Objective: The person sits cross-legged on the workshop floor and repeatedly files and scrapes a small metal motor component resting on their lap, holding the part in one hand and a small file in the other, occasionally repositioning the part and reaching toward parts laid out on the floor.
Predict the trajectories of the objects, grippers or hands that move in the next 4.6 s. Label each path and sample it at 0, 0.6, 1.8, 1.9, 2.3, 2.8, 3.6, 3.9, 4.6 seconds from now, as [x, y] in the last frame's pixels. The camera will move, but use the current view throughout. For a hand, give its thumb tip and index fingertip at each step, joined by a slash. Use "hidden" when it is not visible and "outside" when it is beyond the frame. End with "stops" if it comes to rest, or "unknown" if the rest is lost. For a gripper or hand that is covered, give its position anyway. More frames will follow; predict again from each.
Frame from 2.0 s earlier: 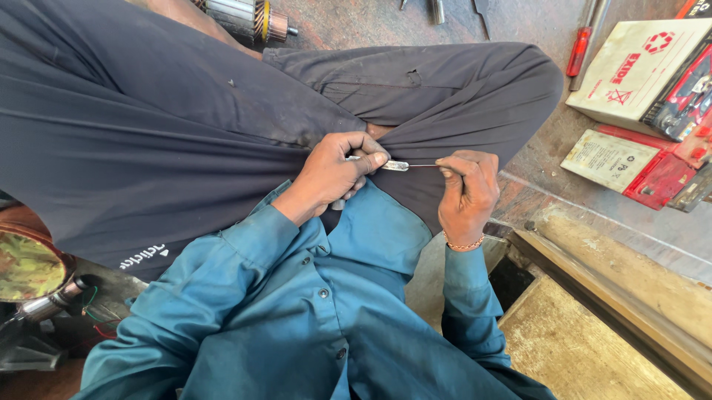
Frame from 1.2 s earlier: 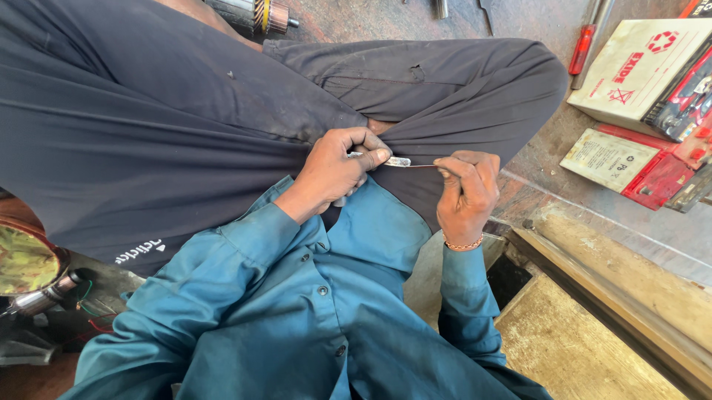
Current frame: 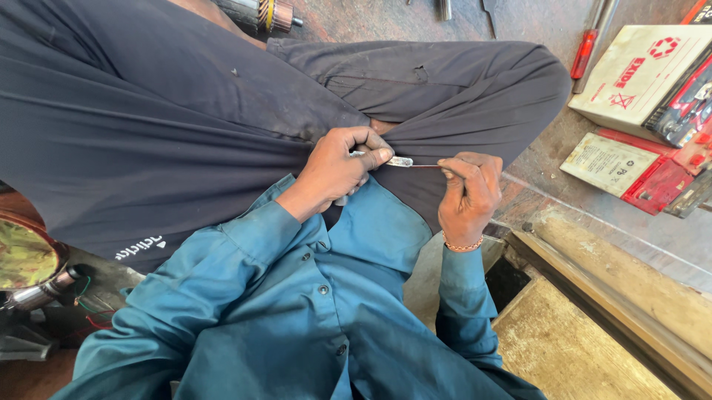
metal fork lever with spring plunger: [390, 161] [390, 160] [392, 157] [395, 160] [396, 170] [391, 167] [387, 173] [384, 172] [377, 169]
red hacksaw blade piece: [429, 166] [429, 165] [418, 172] [411, 167] [415, 169] [460, 165] [489, 159] [566, 118] [528, 145]
left hand: [389, 153]/[388, 159] [389, 153]/[387, 160] [386, 151]/[386, 157] [392, 151]/[391, 152] [395, 163]/[393, 158] [390, 135]/[394, 148] [381, 127]/[393, 149] [381, 126]/[392, 150] [376, 123]/[388, 145]
right hand: [446, 164]/[444, 161] [444, 163]/[443, 159] [423, 183]/[428, 178] [415, 179]/[421, 174] [412, 184]/[421, 183] [458, 181]/[467, 174] [493, 174]/[499, 158] [556, 135]/[566, 124] [525, 151]/[523, 150]

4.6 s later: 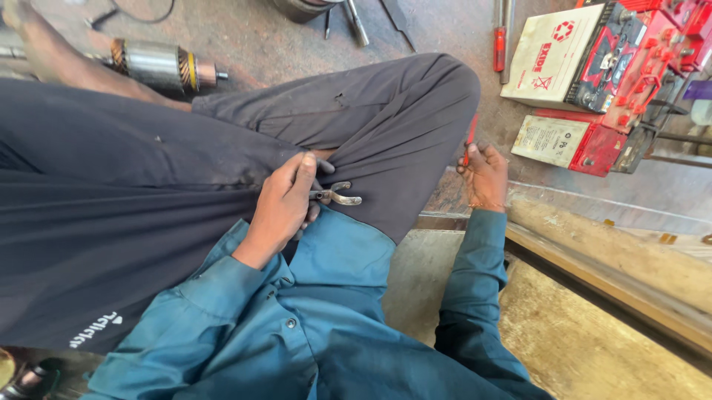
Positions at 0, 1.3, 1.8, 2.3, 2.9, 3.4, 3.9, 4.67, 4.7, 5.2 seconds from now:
metal fork lever with spring plunger: [327, 196] [299, 144] [282, 141] [261, 159] [258, 160] [253, 167] [253, 167] [268, 116] [268, 118] [282, 125]
red hacksaw blade piece: [469, 140] [408, 96] [333, 70] [331, 75] [319, 77] [319, 80] [336, 76] [357, 77] [350, 78] [292, 107]
left hand: [310, 155]/[330, 171] [293, 116]/[305, 103] [266, 165]/[286, 117] [237, 156]/[264, 112] [248, 178]/[218, 105] [106, 16]/[211, 73] [220, 153]/[232, 113] [278, 64]/[292, 102] [279, 66]/[293, 102] [299, 74]/[305, 113]
right hand: [469, 146]/[467, 145] [408, 114]/[400, 111] [342, 88]/[337, 90] [336, 88]/[333, 91] [326, 89]/[321, 92] [329, 91]/[316, 93] [342, 88]/[330, 97] [366, 89]/[356, 90] [361, 93]/[353, 90] [300, 108]/[297, 99]

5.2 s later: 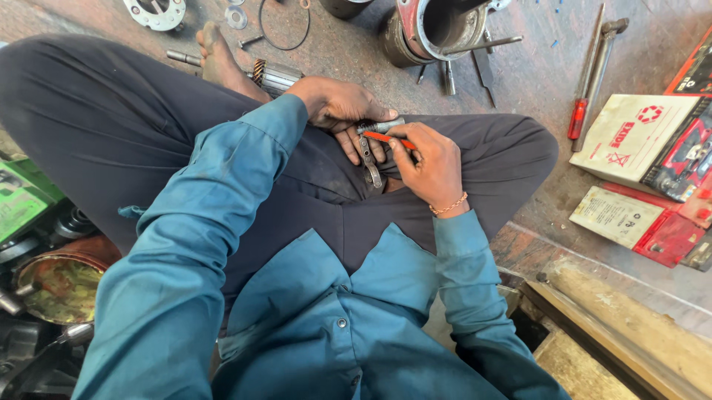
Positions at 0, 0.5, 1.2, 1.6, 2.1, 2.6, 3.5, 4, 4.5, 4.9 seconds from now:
metal fork lever with spring plunger: [366, 150] [369, 151] [371, 151] [371, 149] [371, 150] [370, 150] [384, 136] [386, 134] [459, 210] [455, 194]
red hacksaw blade piece: [386, 139] [386, 140] [383, 142] [385, 141] [380, 139] [378, 139] [460, 113] [423, 159] [484, 233] [461, 224]
left hand: [395, 111]/[389, 144] [397, 110]/[391, 141] [397, 111]/[393, 143] [397, 111]/[394, 142] [399, 110]/[394, 138] [398, 110]/[394, 140] [383, 101]/[376, 106] [348, 100]/[361, 116] [445, 173]/[458, 175] [440, 166]/[461, 168]
right hand: [393, 140]/[392, 133] [391, 141]/[394, 136] [388, 143]/[390, 137] [389, 142]/[390, 138] [391, 145]/[388, 136] [392, 145]/[388, 137] [460, 116]/[463, 108] [424, 157]/[428, 149] [480, 237]/[491, 220] [460, 223]/[468, 209]

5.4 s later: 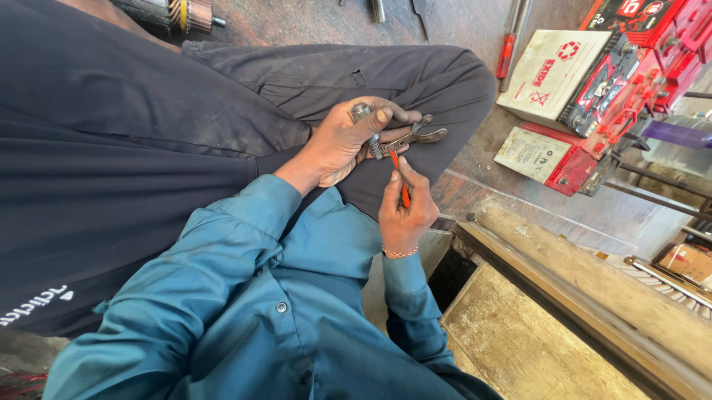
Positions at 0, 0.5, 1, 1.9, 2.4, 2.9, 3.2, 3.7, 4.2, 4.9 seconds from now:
metal fork lever with spring plunger: [394, 143] [393, 144] [393, 146] [395, 143] [395, 145] [396, 143] [395, 143] [396, 142] [396, 141] [380, 133]
red hacksaw blade piece: [399, 173] [394, 176] [394, 176] [399, 172] [399, 173] [402, 173] [401, 173] [403, 171] [398, 171] [443, 145]
left hand: [380, 113]/[401, 114] [383, 109]/[399, 114] [385, 111]/[399, 117] [385, 110]/[399, 114] [384, 109]/[397, 116] [383, 107]/[393, 113] [383, 105]/[393, 114] [384, 106]/[394, 115] [384, 103]/[394, 114] [380, 91]/[371, 117]
right hand: [395, 174]/[401, 164] [390, 175]/[394, 166] [393, 174]/[399, 165] [400, 172]/[403, 167] [400, 172]/[402, 166] [402, 173]/[405, 167] [402, 172]/[405, 164] [402, 172]/[405, 164] [399, 169]/[402, 166] [442, 153]/[445, 144]

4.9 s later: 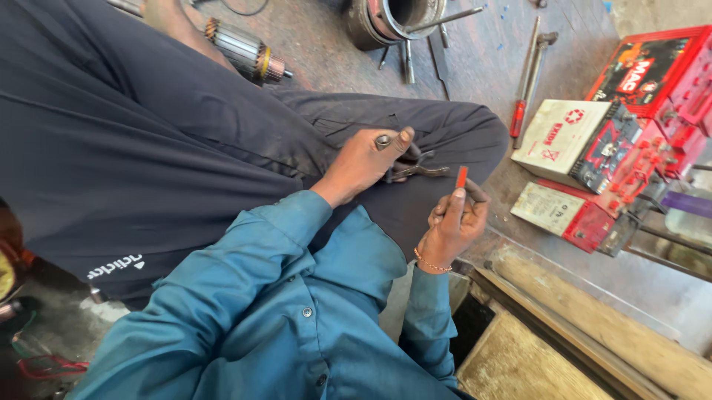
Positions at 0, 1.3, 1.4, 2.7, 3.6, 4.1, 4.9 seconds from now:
metal fork lever with spring plunger: [406, 169] [303, 130] [304, 131] [296, 128] [320, 139] [314, 130] [319, 136]
red hacksaw blade piece: [461, 183] [312, 150] [314, 150] [320, 142] [357, 131] [350, 128] [348, 120]
left hand: [408, 133]/[399, 156] [273, 147]/[302, 99] [272, 148]/[321, 92] [327, 116]/[301, 96] [321, 160]/[319, 102] [326, 99]/[291, 90] [333, 95]/[301, 92]
right hand: [459, 189]/[462, 183] [311, 151]/[322, 150] [312, 150]/[324, 150] [324, 146]/[330, 150] [363, 134]/[361, 137] [355, 132]/[353, 135] [354, 125]/[349, 134]

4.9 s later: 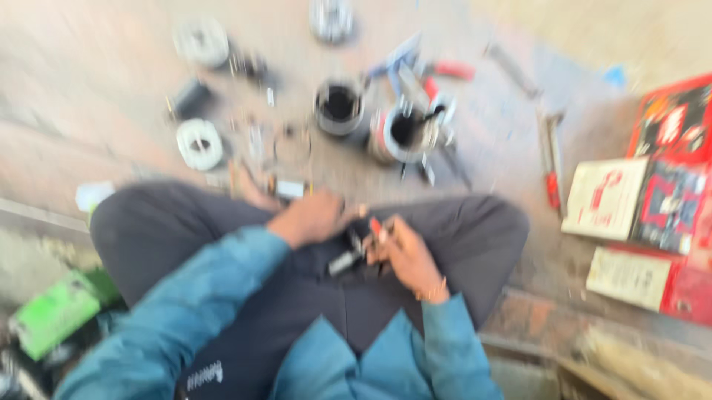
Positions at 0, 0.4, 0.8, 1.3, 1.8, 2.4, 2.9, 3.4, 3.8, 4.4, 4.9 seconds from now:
metal fork lever with spring plunger: [356, 244] [356, 242] [356, 228] [356, 230] [369, 229] [371, 233] [374, 231] stops
red hacksaw blade piece: [377, 229] [377, 227] [378, 218] [376, 216] [398, 222] [377, 234] stops
left hand: [362, 212]/[339, 212] [374, 206]/[353, 205] [362, 188]/[363, 187] [371, 179]/[363, 183] [376, 183]/[381, 178] [379, 192]/[389, 188] stops
right hand: [382, 233]/[380, 240] [382, 230]/[378, 234] [383, 221]/[380, 227] [382, 220]/[378, 223] [401, 226]/[403, 225] [384, 233]/[384, 227] [382, 236]/[377, 230] stops

